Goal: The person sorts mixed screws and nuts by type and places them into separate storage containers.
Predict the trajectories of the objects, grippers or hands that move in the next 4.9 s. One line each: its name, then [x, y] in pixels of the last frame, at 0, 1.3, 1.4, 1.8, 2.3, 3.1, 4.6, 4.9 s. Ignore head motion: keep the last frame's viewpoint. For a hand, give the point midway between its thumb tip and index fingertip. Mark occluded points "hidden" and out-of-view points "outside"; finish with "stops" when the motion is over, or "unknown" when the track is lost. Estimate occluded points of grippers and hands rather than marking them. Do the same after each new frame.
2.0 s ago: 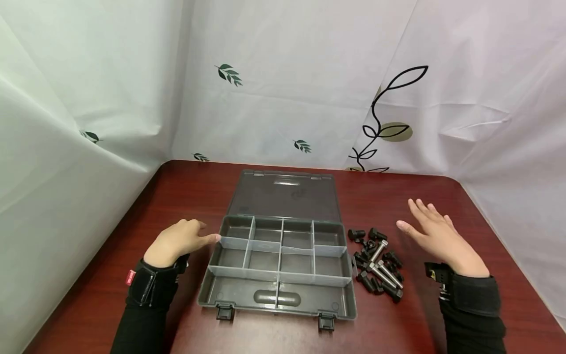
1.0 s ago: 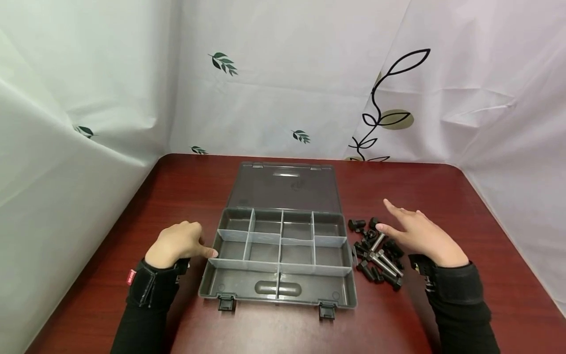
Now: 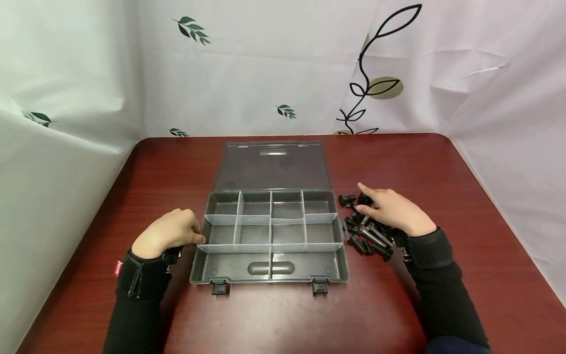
thick black hex bolt: [347, 200] [345, 200] [345, 201] [344, 201] [342, 200] [341, 200] [308, 192] [296, 195]
right hand: [361, 197] [345, 200] [345, 201] [345, 202] [345, 204] [345, 204] [314, 197] [303, 199]

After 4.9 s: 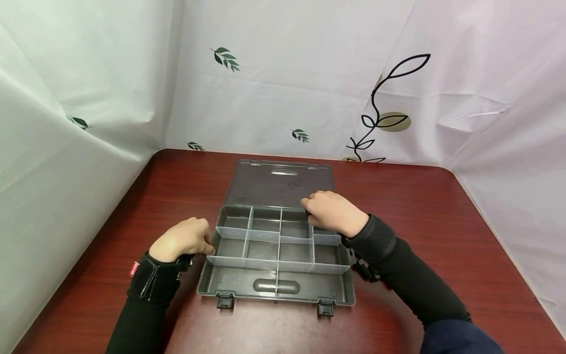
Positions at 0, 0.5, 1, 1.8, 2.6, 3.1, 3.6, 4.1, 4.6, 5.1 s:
thick black hex bolt: [309, 212] hidden hidden [296, 234] stops
right hand: [315, 216] [303, 221] [295, 223] [305, 218] [319, 213] [335, 208] [352, 206] [365, 207] [377, 214] [379, 219]

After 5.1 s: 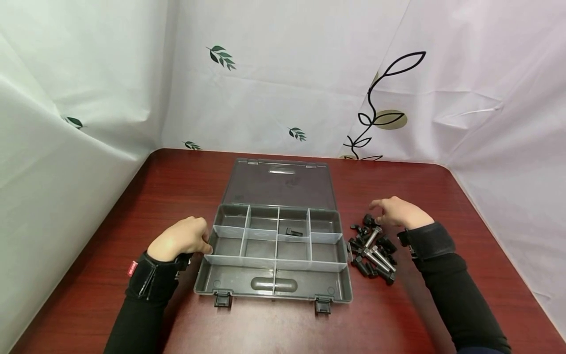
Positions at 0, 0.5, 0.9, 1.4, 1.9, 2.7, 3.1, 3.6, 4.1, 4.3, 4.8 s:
thick black hex bolt: [371, 221] [371, 221] [366, 220] [366, 220] [366, 220] [366, 219] [368, 212] [362, 208] [351, 208] [344, 209] [332, 208]
right hand: [376, 216] [371, 220] [371, 220] [371, 221] [371, 222] [371, 215] [371, 211] [366, 211] [357, 208] [351, 211] [337, 211]

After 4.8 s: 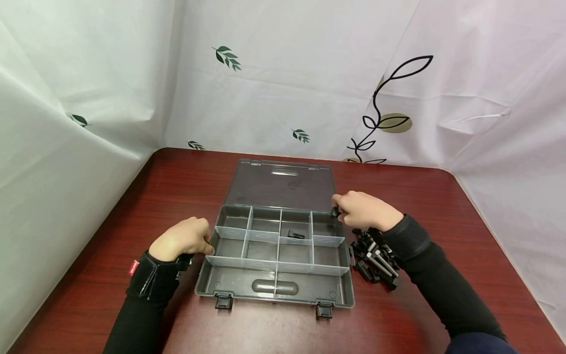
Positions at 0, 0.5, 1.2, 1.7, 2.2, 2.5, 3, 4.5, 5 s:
thick black hex bolt: [336, 211] [320, 213] [299, 216] [298, 217] [299, 228] stops
right hand: [341, 214] [324, 216] [302, 219] [301, 219] [292, 214] [292, 214] [311, 210] [357, 218] [362, 229]

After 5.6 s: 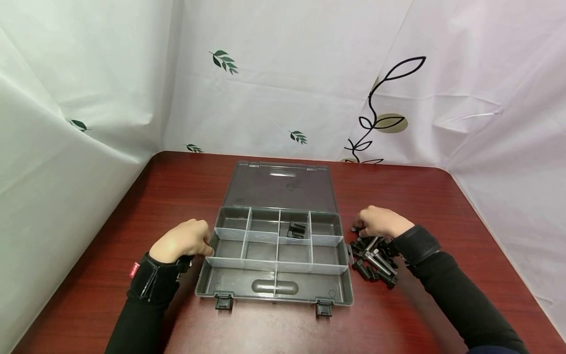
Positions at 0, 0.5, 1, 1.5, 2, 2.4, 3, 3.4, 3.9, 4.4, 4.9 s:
small black screw: [356, 230] [356, 229] [361, 220] [363, 211] [351, 210] [342, 210] [330, 213] [326, 214] [325, 224] [324, 233] [324, 233]
right hand: [366, 234] [368, 232] [369, 227] [371, 218] [360, 216] [352, 215] [337, 219] [331, 220] [324, 214] [331, 210] unknown

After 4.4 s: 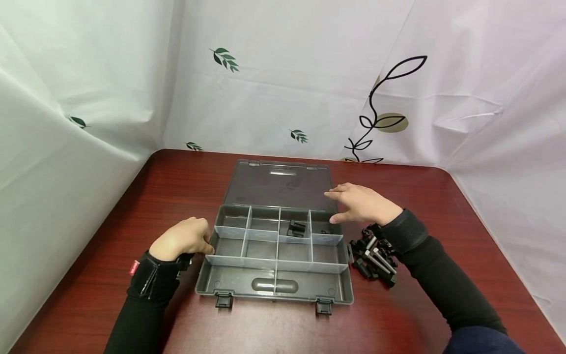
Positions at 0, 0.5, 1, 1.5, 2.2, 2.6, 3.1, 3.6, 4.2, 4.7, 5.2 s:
short black bolt: [366, 232] [366, 232] [366, 232] [366, 232] [366, 232] [366, 231] [366, 231] [365, 231] [365, 229] [369, 223] [367, 219]

